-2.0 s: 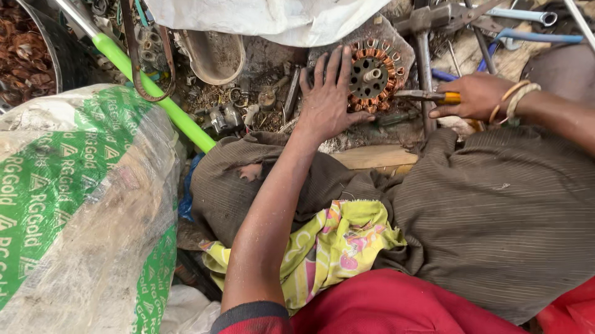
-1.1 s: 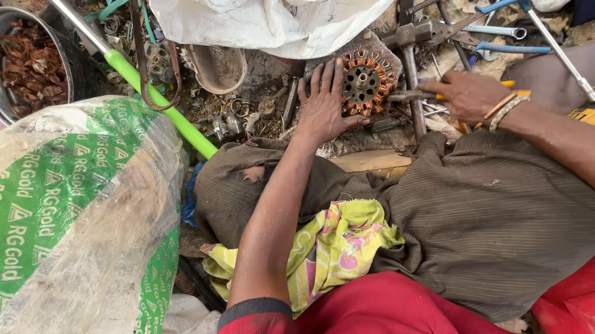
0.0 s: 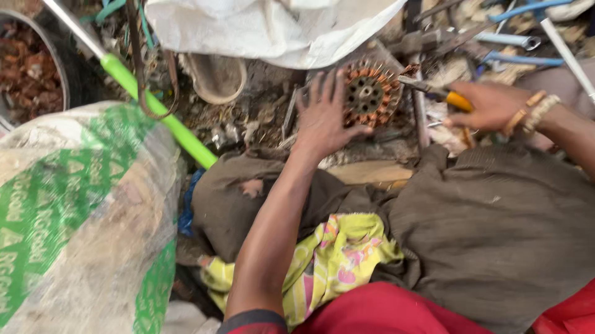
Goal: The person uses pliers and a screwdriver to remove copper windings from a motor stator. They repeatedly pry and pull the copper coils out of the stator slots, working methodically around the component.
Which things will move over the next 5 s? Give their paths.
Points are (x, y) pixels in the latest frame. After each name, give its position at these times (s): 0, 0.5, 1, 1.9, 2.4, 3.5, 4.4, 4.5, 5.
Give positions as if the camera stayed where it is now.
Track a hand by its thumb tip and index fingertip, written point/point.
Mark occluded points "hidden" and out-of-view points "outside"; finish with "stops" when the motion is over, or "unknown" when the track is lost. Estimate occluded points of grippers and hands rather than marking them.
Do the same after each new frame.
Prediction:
yellow-handled pliers: (444, 95) (429, 130) (430, 126) (434, 114) (430, 111) (436, 100) (440, 98) (440, 94) (451, 110)
left hand: (371, 125)/(338, 70) (351, 86)/(340, 99) (345, 87)/(331, 77) (353, 115)/(326, 90) (351, 133)/(342, 68) (357, 128)/(340, 71) (353, 128)/(341, 73) (353, 128)/(341, 73) (354, 92)/(353, 73)
right hand: (441, 122)/(447, 106) (435, 146)/(422, 127) (437, 139)/(430, 124) (438, 126)/(438, 101) (437, 120)/(442, 102) (444, 112)/(442, 95) (448, 118)/(469, 108) (438, 126)/(455, 118) (448, 137)/(449, 127)

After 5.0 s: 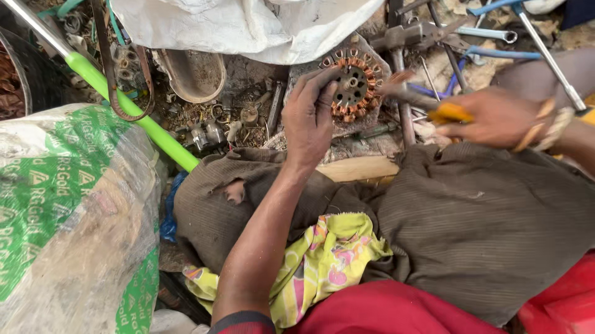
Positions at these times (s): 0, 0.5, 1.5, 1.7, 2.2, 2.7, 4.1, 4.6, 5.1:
yellow-handled pliers: (437, 108) (424, 117) (418, 117) (425, 101) (422, 96) (417, 113) (410, 137) (449, 74) (406, 127)
motor stator with copper windings: (351, 86) (349, 91) (350, 88) (352, 88) (351, 84) (349, 93) (330, 133) (330, 133) (340, 106)
left hand: (339, 94)/(337, 73) (325, 66)/(317, 78) (329, 86)/(314, 77) stops
right hand: (435, 136)/(436, 125) (432, 134)/(427, 119) (422, 130)/(428, 125) (436, 110)/(431, 92) (425, 107)/(405, 86) (426, 118)/(434, 112) (405, 138)/(405, 142) (442, 94)/(446, 81) (416, 141)/(411, 120)

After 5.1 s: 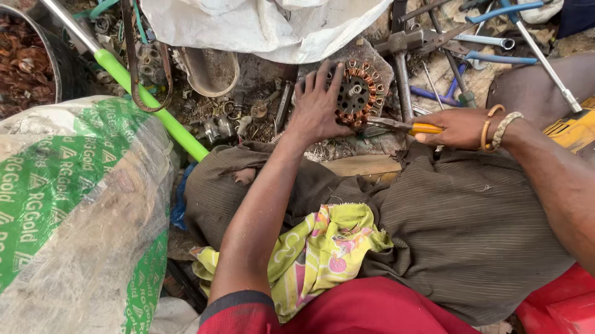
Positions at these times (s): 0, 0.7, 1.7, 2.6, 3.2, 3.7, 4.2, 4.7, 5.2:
yellow-handled pliers: (412, 128) (416, 123) (417, 107) (424, 113) (416, 114) (421, 126) (429, 131) (424, 123) (419, 121)
motor stator with copper windings: (354, 94) (346, 93) (351, 89) (369, 96) (357, 94) (359, 85) (368, 104) (346, 98) (348, 95)
left hand: (352, 137)/(339, 62) (357, 137)/(332, 68) (358, 136)/(334, 67) (361, 136)/(337, 67) (359, 139)/(337, 70) (358, 135)/(331, 68) (380, 120)/(361, 76) (320, 76)/(313, 71) (321, 86)/(310, 86)
right hand: (422, 140)/(417, 122) (407, 138)/(417, 137) (413, 122)/(426, 99) (431, 115)/(434, 109) (420, 122)/(430, 114) (406, 133)/(424, 138) (420, 150)/(431, 142) (419, 130)/(423, 122) (421, 129)/(425, 128)

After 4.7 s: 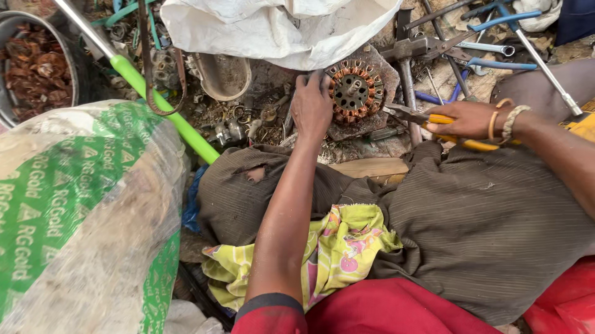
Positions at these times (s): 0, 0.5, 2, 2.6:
motor stator with copper windings: (352, 91) (354, 95) (358, 96) (369, 85)
left hand: (326, 77)/(320, 73) (327, 86)/(317, 88) (326, 120)/(327, 83) (353, 102)/(353, 81)
right hand: (424, 128)/(429, 120) (426, 127)/(431, 127) (412, 128)/(433, 137) (430, 129)/(429, 117)

